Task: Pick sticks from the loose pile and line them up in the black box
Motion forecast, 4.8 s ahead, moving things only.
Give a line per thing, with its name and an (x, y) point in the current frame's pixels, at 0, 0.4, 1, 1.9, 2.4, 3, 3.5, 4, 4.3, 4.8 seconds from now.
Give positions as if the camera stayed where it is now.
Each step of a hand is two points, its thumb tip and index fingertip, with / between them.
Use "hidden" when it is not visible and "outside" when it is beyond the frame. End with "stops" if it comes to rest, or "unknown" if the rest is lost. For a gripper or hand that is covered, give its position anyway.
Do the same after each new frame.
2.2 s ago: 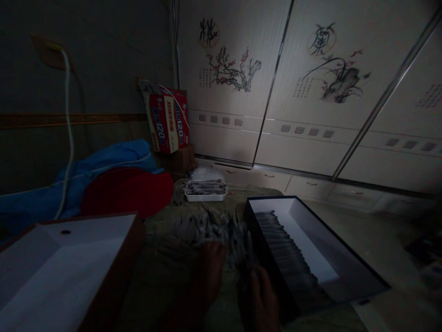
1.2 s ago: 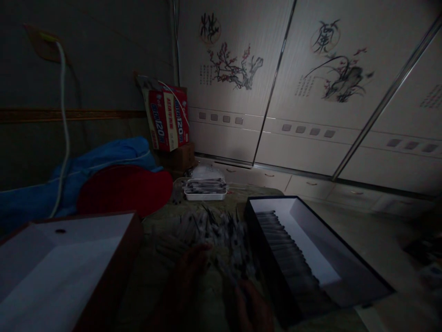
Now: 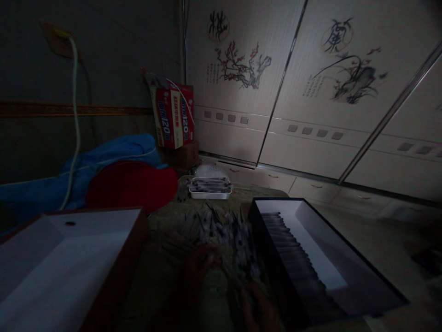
grey pen-like stick: (231, 275) (232, 273) (227, 275) (228, 281) (228, 279) (299, 222) (278, 215) hidden hidden hidden
left hand: (214, 255)/(218, 248) (216, 256)/(216, 253) (214, 257)/(215, 256) (221, 257)/(223, 264) (222, 254)/(225, 267) (222, 258)/(225, 266) (218, 257)/(222, 268) (214, 255)/(218, 264) (206, 252)/(212, 261) (207, 251)/(213, 262)
right hand: (242, 293)/(239, 285) (242, 291)/(238, 286) (239, 294)/(236, 288) (234, 295)/(227, 291) (235, 287)/(230, 310) (307, 245)/(298, 245) (285, 220)/(279, 222) (280, 214)/(272, 210) (248, 267)/(241, 259) (248, 246)/(243, 247)

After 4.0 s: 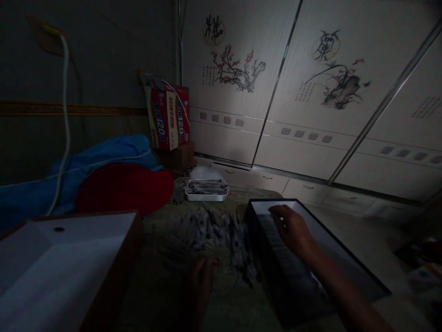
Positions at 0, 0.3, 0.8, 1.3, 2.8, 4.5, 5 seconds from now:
grey pen-like stick: hidden hidden (238, 245) (219, 258) (225, 270) (209, 259) (221, 262)
left hand: (212, 257)/(216, 266) (204, 254)/(210, 264) (205, 254)/(210, 264) (221, 261)/(222, 259) (202, 247)/(202, 253) (202, 246)/(201, 249) (216, 256)/(215, 258)
right hand: (275, 215)/(268, 212) (246, 268)/(238, 260) (245, 248)/(240, 248) (222, 275)/(219, 273) (232, 285)/(232, 282) (218, 267)/(209, 268) (231, 272)/(229, 269)

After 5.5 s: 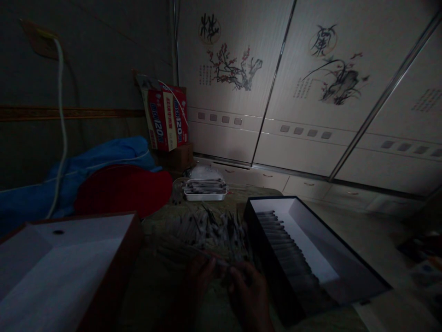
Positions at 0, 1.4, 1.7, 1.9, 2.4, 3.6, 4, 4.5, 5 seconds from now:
grey pen-like stick: (221, 262) (222, 266) (221, 264) (222, 266) (223, 268) (255, 241) (240, 256) (229, 267) (222, 265)
right hand: (232, 267)/(228, 276) (234, 273)/(227, 282) (231, 275)/(227, 281) (235, 276)/(226, 285) (232, 283)/(228, 284) (257, 261)/(253, 256) (243, 274)/(241, 263) (233, 279)/(230, 278) (235, 280)/(231, 278)

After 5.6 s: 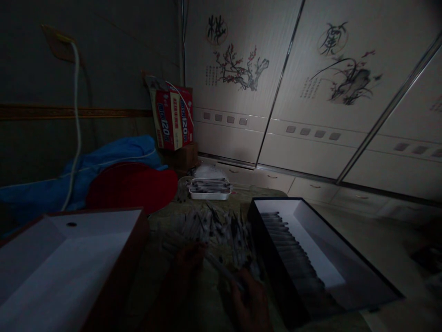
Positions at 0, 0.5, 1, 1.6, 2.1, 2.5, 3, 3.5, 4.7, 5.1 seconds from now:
grey pen-like stick: (222, 269) (221, 272) (218, 272) (217, 275) (251, 242) (290, 213) (268, 210) hidden hidden hidden
grey pen-like stick: hidden hidden hidden hidden hidden hidden hidden hidden (234, 237) (217, 259)
right hand: (233, 281)/(231, 283) (232, 285)/(229, 275) (222, 285)/(218, 278) (223, 283)/(218, 298) (266, 259)/(251, 265) (302, 220)/(298, 220) (272, 213)/(273, 208) (276, 210)/(270, 207) (235, 249)/(235, 251) (224, 268)/(223, 270)

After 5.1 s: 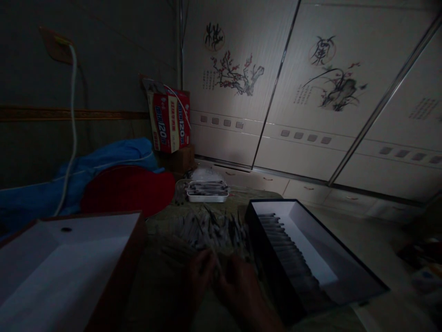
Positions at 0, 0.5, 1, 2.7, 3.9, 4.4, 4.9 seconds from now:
grey pen-like stick: (217, 261) (198, 253) (198, 255) hidden (220, 260) (220, 262) (222, 265)
left hand: (216, 255)/(216, 257) (202, 246)/(204, 255) (201, 245)/(204, 251) unknown
right hand: (224, 269)/(222, 271) (233, 242)/(235, 240) (243, 251)/(242, 253) (227, 263)/(221, 265) (230, 272)/(228, 268) (231, 272)/(228, 270) (233, 275)/(229, 281)

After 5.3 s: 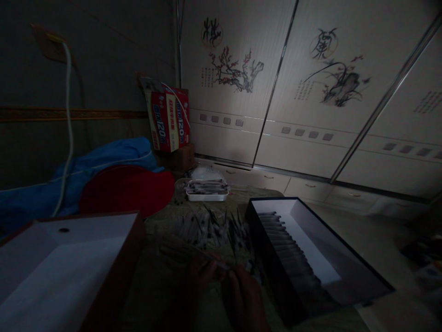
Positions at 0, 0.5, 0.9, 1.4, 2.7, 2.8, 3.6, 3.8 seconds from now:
grey pen-like stick: (221, 265) (221, 263) (221, 264) (222, 265) (222, 265) (222, 266) (250, 250) (252, 250)
left hand: (219, 260)/(219, 262) (217, 260)/(219, 261) (218, 261)/(219, 261) (219, 262)/(220, 263) (220, 263)/(220, 264) (220, 262)/(221, 265) (207, 253)/(209, 251) (198, 248)/(203, 245)
right hand: (231, 274)/(224, 279) (230, 276)/(226, 279) (232, 277)/(227, 276) (232, 276)/(226, 279) (233, 278)/(226, 278) (232, 278)/(226, 280) (249, 272)/(246, 260) (252, 277)/(248, 263)

